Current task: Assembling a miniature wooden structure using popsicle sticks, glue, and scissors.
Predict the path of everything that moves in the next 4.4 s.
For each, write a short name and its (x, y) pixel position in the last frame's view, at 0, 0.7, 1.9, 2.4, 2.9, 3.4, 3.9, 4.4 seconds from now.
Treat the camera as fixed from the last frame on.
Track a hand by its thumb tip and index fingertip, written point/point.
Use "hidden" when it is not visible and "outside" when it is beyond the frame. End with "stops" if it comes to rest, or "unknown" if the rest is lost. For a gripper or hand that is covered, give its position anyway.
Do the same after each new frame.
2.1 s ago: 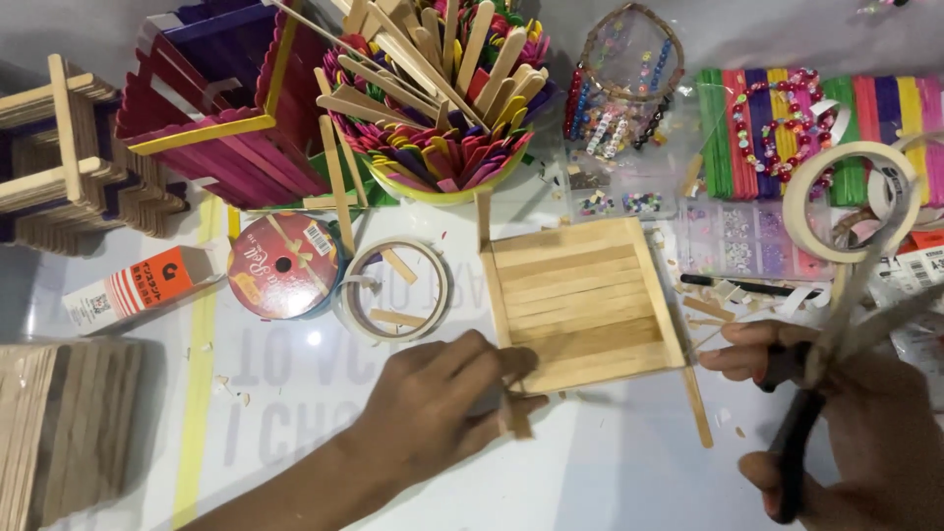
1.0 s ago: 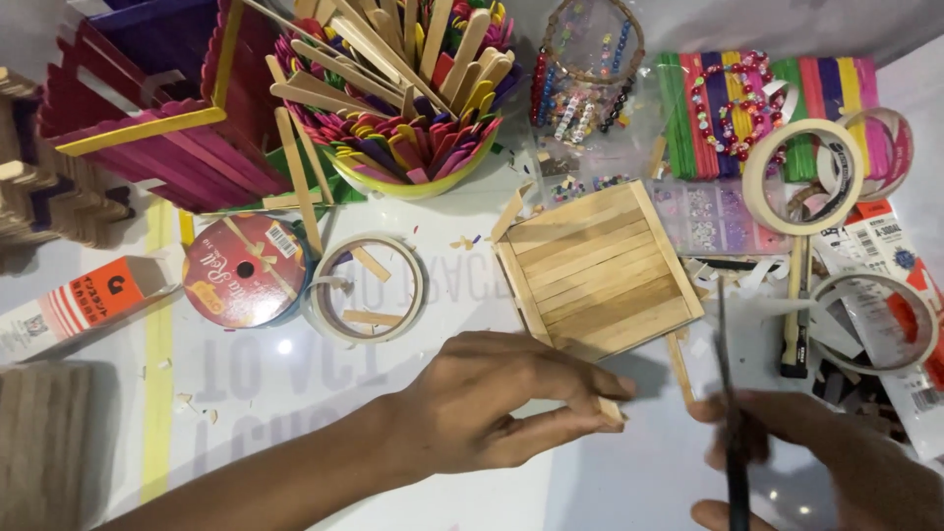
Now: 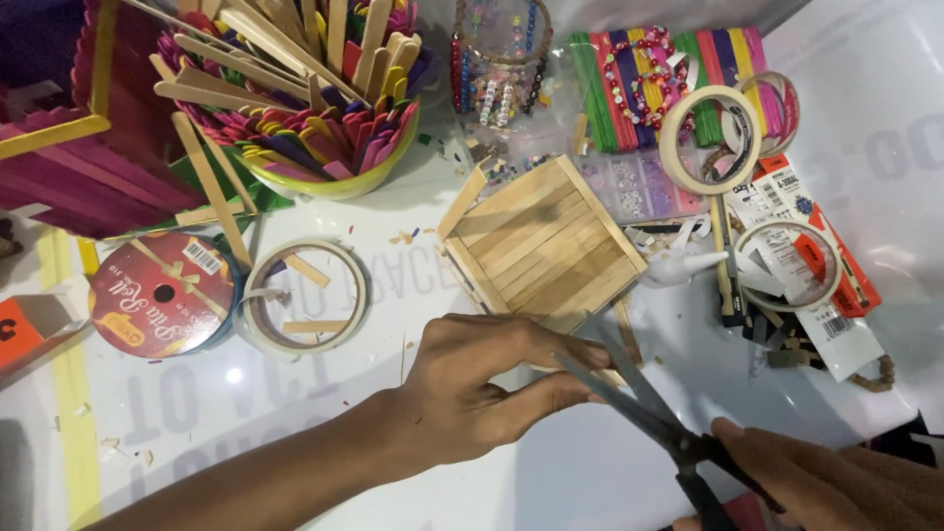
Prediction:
popsicle stick structure: (540, 251) (545, 239) (545, 239) (550, 239) (544, 245) (561, 245) (545, 291) (506, 330)
black and red scissors: (681, 445) (683, 445) hidden (681, 430) (661, 395) (648, 371) (656, 356) (656, 356)
left hand: (596, 393)/(592, 368) (595, 378)/(588, 365) (587, 377)/(588, 364) (606, 389)/(599, 364) (586, 387)/(584, 369) (569, 373)/(567, 360) (484, 409)/(484, 350) (388, 399)/(385, 369)
right hand: outside/(713, 415) outside/(743, 436) unknown

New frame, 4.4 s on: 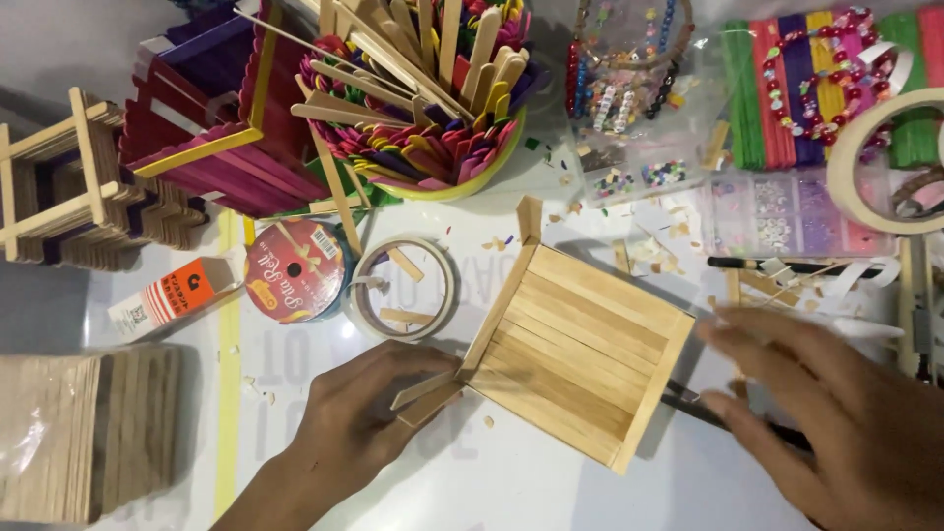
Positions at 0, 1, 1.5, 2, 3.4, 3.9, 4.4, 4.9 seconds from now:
popsicle stick structure: (575, 354) (566, 380) (566, 374) (557, 376) (586, 367) (562, 376) (543, 368) (549, 373)
small white glue bottle: (829, 323) (829, 323) (822, 279) (827, 250) (838, 198) stops
white conical glue cap: (882, 330) (882, 330) (861, 230) hidden (913, 177) stops
left hand: (446, 397)/(448, 368) (442, 335)/(448, 319) (458, 342)/(458, 315) (460, 359)/(449, 316) (459, 317)/(460, 284) (482, 271)/(487, 255) (495, 253)/(495, 232) (501, 260)/(502, 237)
right hand: (715, 408)/(704, 332) (680, 463)/(669, 415) (806, 311)/(873, 212) (799, 264)/(857, 229) unknown

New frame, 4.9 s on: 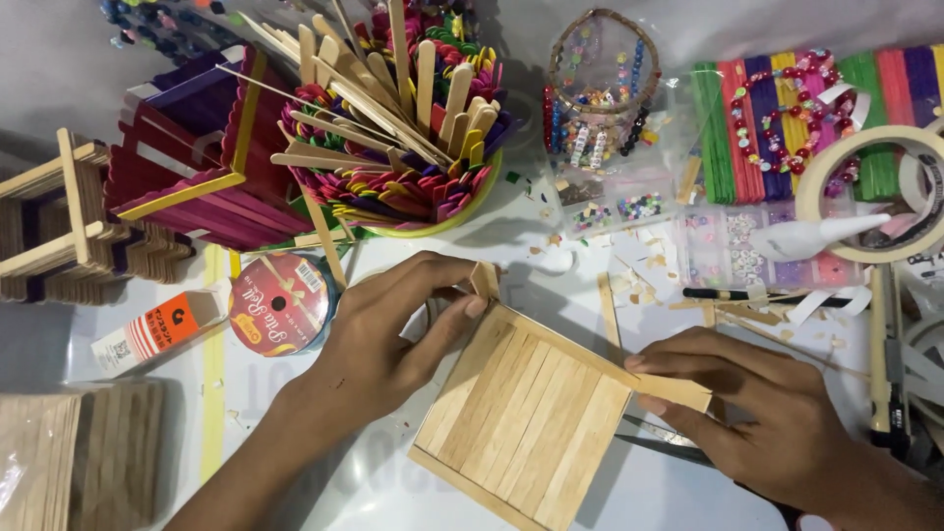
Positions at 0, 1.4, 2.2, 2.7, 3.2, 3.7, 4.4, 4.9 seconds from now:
popsicle stick structure: (525, 413) (512, 422) (503, 459) (508, 466) (547, 495) (605, 471) (583, 451) (591, 431)
left hand: (476, 304)/(477, 281) (493, 319)/(496, 301) (550, 375)/(557, 357) (542, 376)/(542, 370) (550, 474)/(594, 446) outside outside/(635, 505) outside/(674, 522)
right hand: (646, 402)/(639, 369) (619, 446)/(609, 396) (606, 405)/(609, 380) (604, 425)/(585, 378) (652, 515)/(615, 463) outside/(640, 501) (671, 524)/(638, 483) outside/(660, 511)

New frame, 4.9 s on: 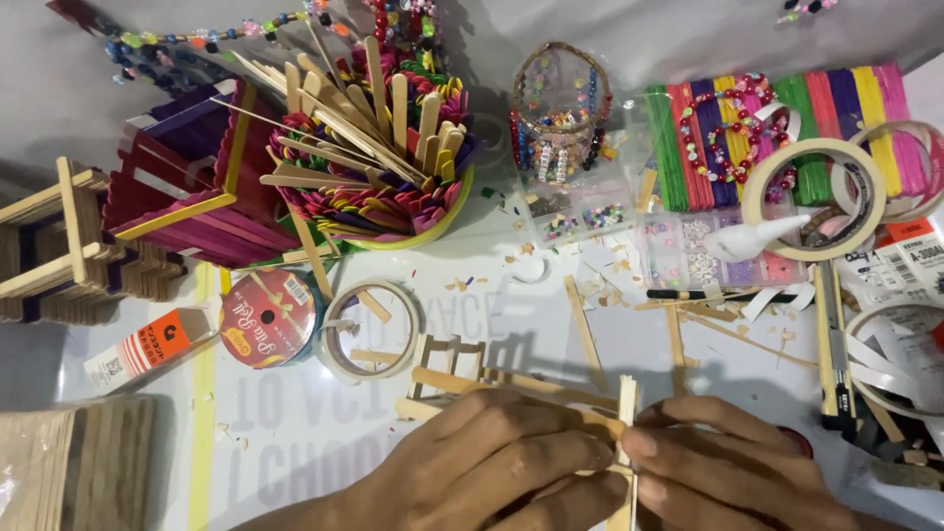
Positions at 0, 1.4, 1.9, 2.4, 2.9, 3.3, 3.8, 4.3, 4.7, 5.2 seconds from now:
popsicle stick structure: (553, 413) (563, 384) (562, 378) (573, 393) (576, 399) (578, 390) (625, 411) (604, 422) (568, 402) (561, 402)
white conical glue cap: (789, 223) (789, 223) (789, 223) (789, 223) (789, 223) (789, 223) (789, 223) (789, 223) (789, 223) (818, 252)
left hand: (590, 501)/(617, 480) (634, 439)/(642, 429) (624, 431)/(640, 418) (624, 431)/(650, 401) (624, 448)/(653, 415) (637, 443)/(647, 445) (612, 486)/(637, 445) (610, 453)/(612, 396) (566, 385)/(579, 372) (576, 364)/(585, 332)
right hand: (661, 525)/(620, 486) (652, 446)/(666, 444) (660, 439)/(664, 435) (645, 416)/(669, 411) (640, 428)/(671, 415) (651, 439)/(678, 428) (670, 464)/(686, 451) (683, 356)/(689, 347) (760, 216)/(814, 163) (737, 262)/(756, 229)

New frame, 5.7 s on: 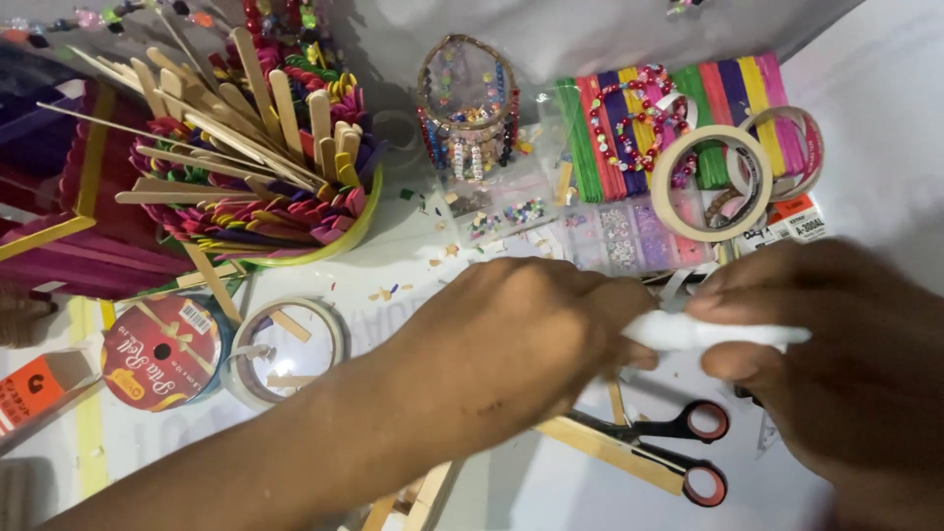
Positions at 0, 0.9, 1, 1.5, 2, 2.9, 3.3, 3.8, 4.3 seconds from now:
popsicle stick structure: (553, 435) (553, 435) (553, 435) (553, 435) (553, 435) (459, 446) (459, 439) (442, 435) (440, 434)
small white glue bottle: (676, 330) (645, 268) (574, 248) (532, 229) (592, 356) (615, 411) (603, 416) (580, 424) (554, 422)
white conical glue cap: (774, 336) hidden hidden hidden hidden (617, 239) stops
left hand: (643, 354)/(610, 324) (635, 289)/(665, 277) (589, 259)/(632, 229) (552, 262)/(589, 202) (630, 405)/(640, 294) (467, 456)/(482, 434) (475, 442)/(478, 427) (475, 428)/(474, 421) (473, 431)/(478, 418)
right hand: (712, 350)/(709, 311) (731, 253)/(747, 319) (727, 229)/(737, 286) (616, 264)/(637, 228) (650, 331)/(636, 287) (627, 424)/(592, 387) (617, 420)/(578, 398) (606, 441)/(560, 403) (586, 449)/(544, 395)

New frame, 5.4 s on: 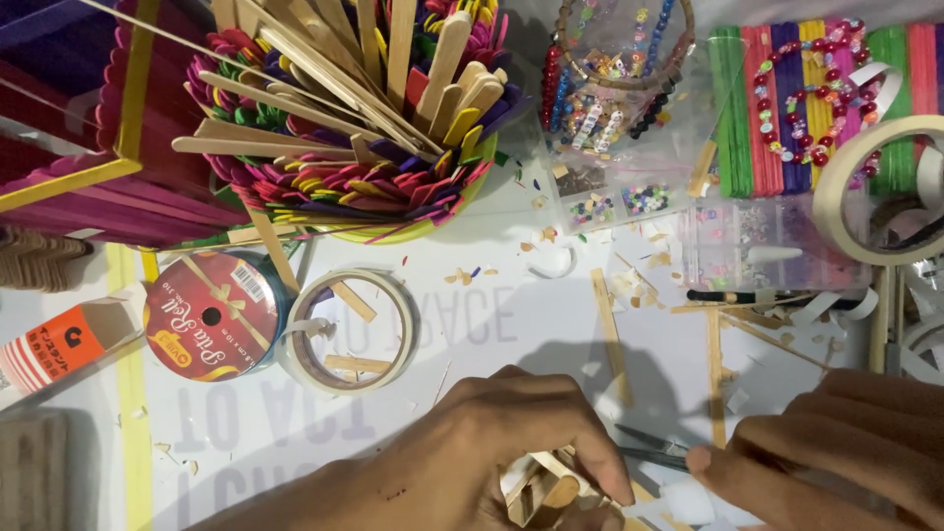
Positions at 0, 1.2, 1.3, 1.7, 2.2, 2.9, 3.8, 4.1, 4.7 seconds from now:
popsicle stick structure: (558, 490) (557, 486) (557, 487) (558, 488) (557, 489) (557, 492) (570, 525) (538, 530) (580, 492)
small white glue bottle: (708, 499) (722, 496) (722, 496) (719, 496) (719, 493) (715, 487) outside outside outside
left hand: (617, 515)/(622, 494) (612, 527)/(619, 491) (613, 522)/(619, 491) (613, 528)/(618, 492) (613, 528)/(620, 492) (616, 521)/(623, 493) (545, 502)/(531, 488) (499, 494)/(486, 475) outside/(508, 522)
right hand: (718, 520)/(678, 451) (700, 466)/(778, 494) (698, 468)/(770, 488) (704, 480)/(755, 463) (702, 486)/(747, 446) (733, 485)/(691, 466) unknown

